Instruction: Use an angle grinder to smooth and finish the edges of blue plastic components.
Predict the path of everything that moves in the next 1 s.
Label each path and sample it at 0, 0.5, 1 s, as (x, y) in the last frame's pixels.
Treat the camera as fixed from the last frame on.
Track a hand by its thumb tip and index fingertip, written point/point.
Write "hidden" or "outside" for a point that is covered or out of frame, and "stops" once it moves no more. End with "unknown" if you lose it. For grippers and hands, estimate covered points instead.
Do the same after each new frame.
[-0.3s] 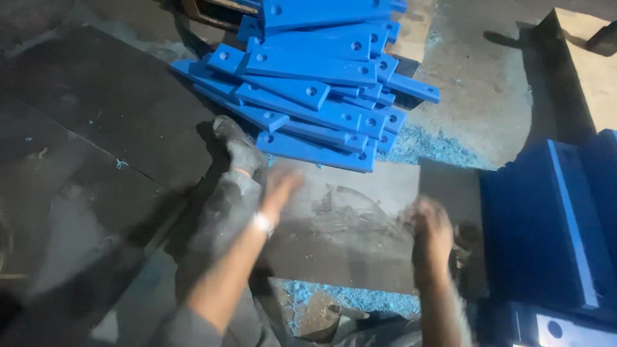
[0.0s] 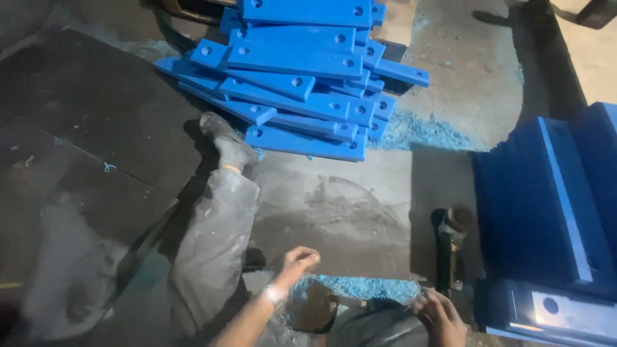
glossy blue plastic plate with holes: (577, 312) (577, 312) outside
left hand: (315, 255)/(315, 254) (381, 305)/(380, 300) (386, 319)/(385, 313)
right hand: (434, 296)/(428, 291) (501, 333)/(511, 336) (499, 312)/(537, 304)

